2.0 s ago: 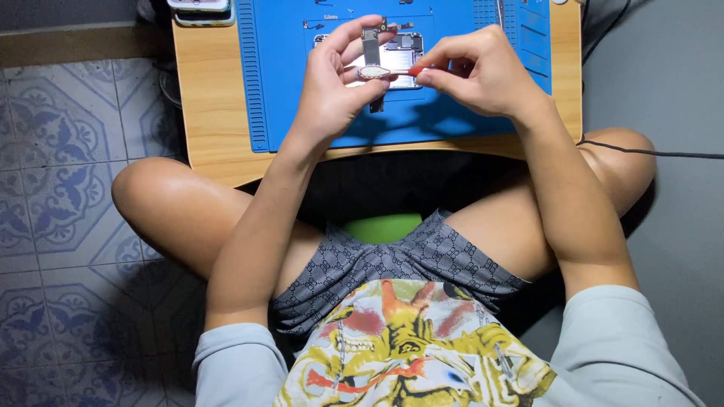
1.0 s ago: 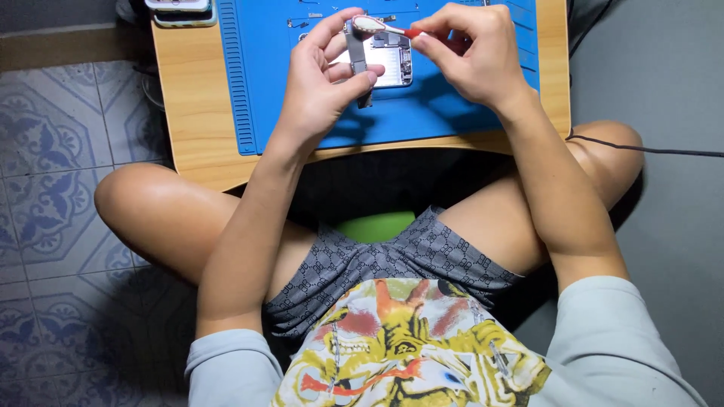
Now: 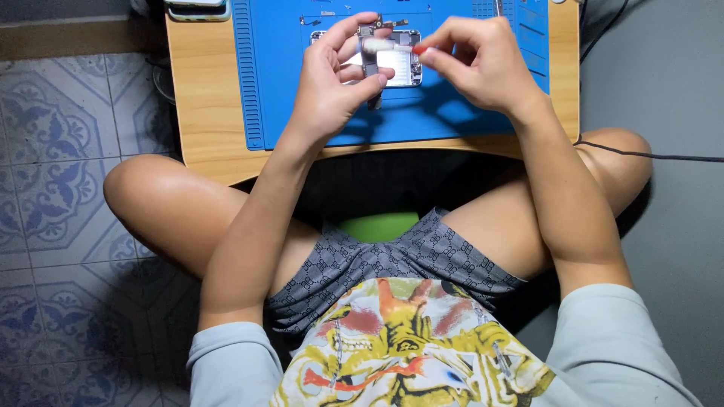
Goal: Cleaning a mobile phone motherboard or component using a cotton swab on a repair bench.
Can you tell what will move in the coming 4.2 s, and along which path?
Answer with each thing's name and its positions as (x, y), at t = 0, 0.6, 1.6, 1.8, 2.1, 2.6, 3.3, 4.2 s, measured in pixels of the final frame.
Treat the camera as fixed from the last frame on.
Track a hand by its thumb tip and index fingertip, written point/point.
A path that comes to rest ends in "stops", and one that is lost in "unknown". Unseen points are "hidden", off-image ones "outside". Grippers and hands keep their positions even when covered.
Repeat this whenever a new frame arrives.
phone motherboard: (370, 61) (373, 62) (364, 45) (358, 51) (364, 64) (357, 69) (362, 66) (372, 72)
red and white toothbrush: (421, 50) (424, 39) (447, 4) (461, 5) (412, 73) (411, 92) (418, 83) (428, 51)
left hand: (387, 81)/(374, 17) (390, 82)/(377, 18) (382, 57)/(367, 15) (367, 53)/(364, 24) (357, 54)/(372, 37) (350, 46)/(366, 30) (351, 43)/(365, 25) (365, 45)/(370, 20)
right hand: (421, 55)/(419, 51) (426, 44)/(426, 37) (451, 13)/(450, 10) (462, 13)/(461, 11) (416, 70)/(415, 73) (416, 90)/(419, 93) (419, 82)/(422, 81) (429, 53)/(426, 47)

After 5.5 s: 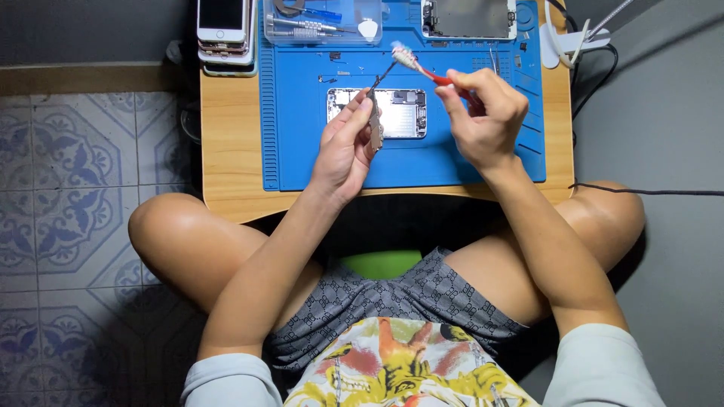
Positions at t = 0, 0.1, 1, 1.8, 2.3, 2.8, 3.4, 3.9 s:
red and white toothbrush: (442, 80) (441, 86) (425, 103) (420, 121) (422, 122) (424, 118) (435, 90) (445, 83)
right hand: (438, 86)/(447, 78) (437, 92)/(446, 83) (424, 103)/(425, 96) (422, 133)/(419, 129) (426, 130)/(422, 122) (427, 126)/(423, 116) (432, 89)/(446, 91) (443, 85)/(454, 81)

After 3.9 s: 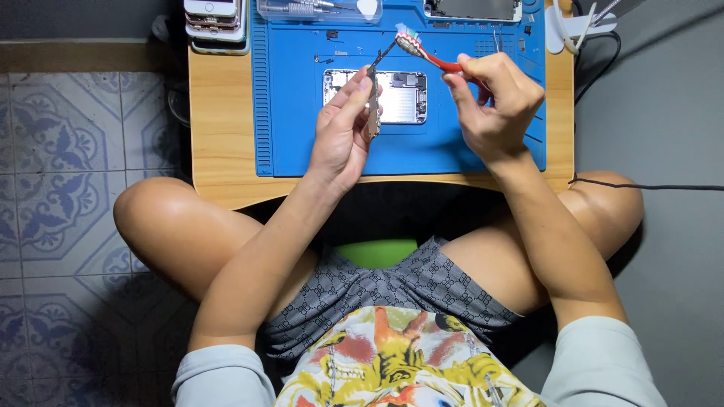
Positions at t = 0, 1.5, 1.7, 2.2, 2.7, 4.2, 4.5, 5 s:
phone motherboard: (373, 104) (394, 100) (392, 100) (385, 93) (389, 106) (396, 112) (392, 103) (380, 99)
red and white toothbrush: (449, 67) (427, 84) (422, 83) (436, 112) (440, 96) (448, 96) (443, 115) (434, 129)
left hand: (362, 86)/(370, 70) (431, 160)/(391, 38) (428, 150)/(396, 45) (414, 140)/(382, 45) (408, 149)/(394, 64) (418, 159)/(402, 72) (415, 151)/(394, 62) (391, 128)/(372, 50)
right hand: (447, 69)/(459, 64) (407, 119)/(409, 136) (405, 119)/(400, 134) (441, 120)/(431, 110) (442, 105)/(432, 92) (447, 105)/(440, 92) (447, 124)/(436, 114) (442, 128)/(433, 121)

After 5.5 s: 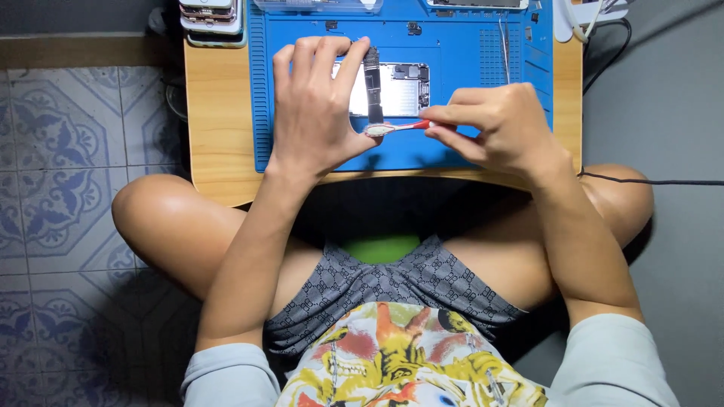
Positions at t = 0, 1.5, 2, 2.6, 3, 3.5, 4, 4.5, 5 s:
phone motherboard: (373, 90) (414, 108) (394, 97) (390, 97) (392, 94) (391, 98) (395, 133) (381, 134) (374, 132)
red and white toothbrush: (424, 124) (447, 57) (448, 80) (449, 77) (441, 113) (440, 114) (465, 59) (456, 70) (456, 70)
left hand: (383, 118)/(363, 39) (428, 165)/(410, 50) (415, 157)/(380, 24) (414, 157)/(381, 29) (417, 161)/(381, 30) (418, 162)/(384, 33) (388, 172)/(418, 63) (369, 163)/(421, 92) (349, 157)/(426, 97)
right hand: (429, 123)/(424, 116) (426, 94)/(425, 104) (454, 83)/(444, 81) (456, 82)/(447, 75) (446, 119)/(436, 115) (445, 118)/(437, 113) (467, 67)/(458, 58) (459, 75)/(451, 66) (458, 73)/(453, 67)

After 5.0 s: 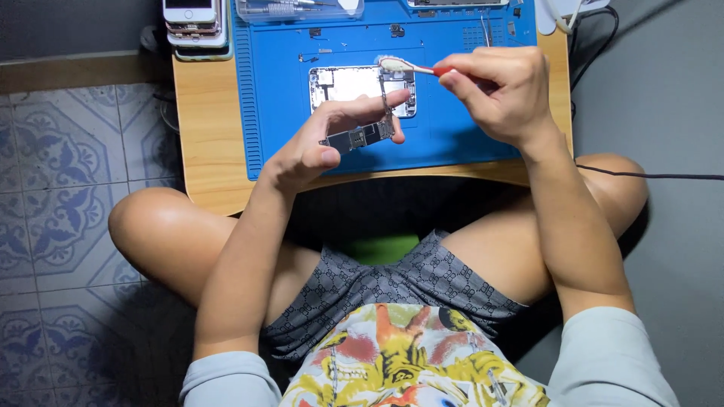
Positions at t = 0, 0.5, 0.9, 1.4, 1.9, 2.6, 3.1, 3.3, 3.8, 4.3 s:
phone motherboard: (359, 137) (380, 111) (371, 98) (375, 103) (376, 97) (359, 95) (355, 80) (355, 74) (358, 74) (376, 90)
red and white toothbrush: (440, 71) (436, 90) (422, 83) (426, 75) (436, 75) (448, 53) (434, 60) (429, 70) (412, 99) (427, 78)
left hand: (333, 162)/(410, 100) (396, 166)/(381, 46) (397, 155)/(356, 32) (404, 159)/(361, 41) (400, 150)/(346, 31) (352, 90)/(358, 73) (349, 73)/(351, 58) (352, 66)/(346, 51) (359, 67)/(351, 54) (379, 88)/(371, 73)
right hand: (442, 74)/(437, 68) (440, 96)/(431, 89) (425, 90)/(417, 81) (429, 77)/(418, 78) (432, 76)/(423, 71) (445, 56)/(441, 46) (433, 63)/(430, 50) (425, 74)/(422, 64) (414, 99)/(412, 97) (407, 91)/(398, 83)

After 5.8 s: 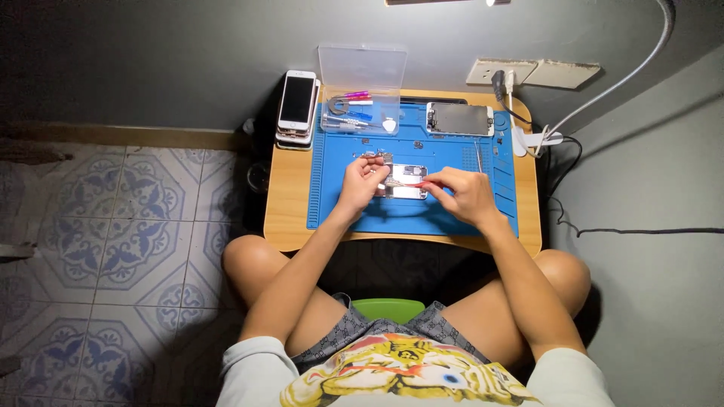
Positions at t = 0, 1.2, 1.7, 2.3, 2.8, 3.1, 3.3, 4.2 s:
phone motherboard: (382, 174) (390, 166) (391, 169) (391, 167) (396, 180) stops
red and white toothbrush: (423, 185) (420, 183) (425, 179) (431, 171) (435, 171) (436, 161) (437, 164) (437, 157)
left hand: (390, 168)/(384, 161) (392, 159)/(388, 150) (391, 165)/(388, 156) (387, 159)/(385, 152) (398, 178)/(395, 161) stops
right hand: (426, 185)/(425, 184) (423, 182)/(425, 182) (429, 177)/(432, 180) (435, 169)/(435, 173) (436, 168)/(437, 173) (441, 160)/(439, 164) (441, 162)/(440, 167) (441, 156)/(439, 159)

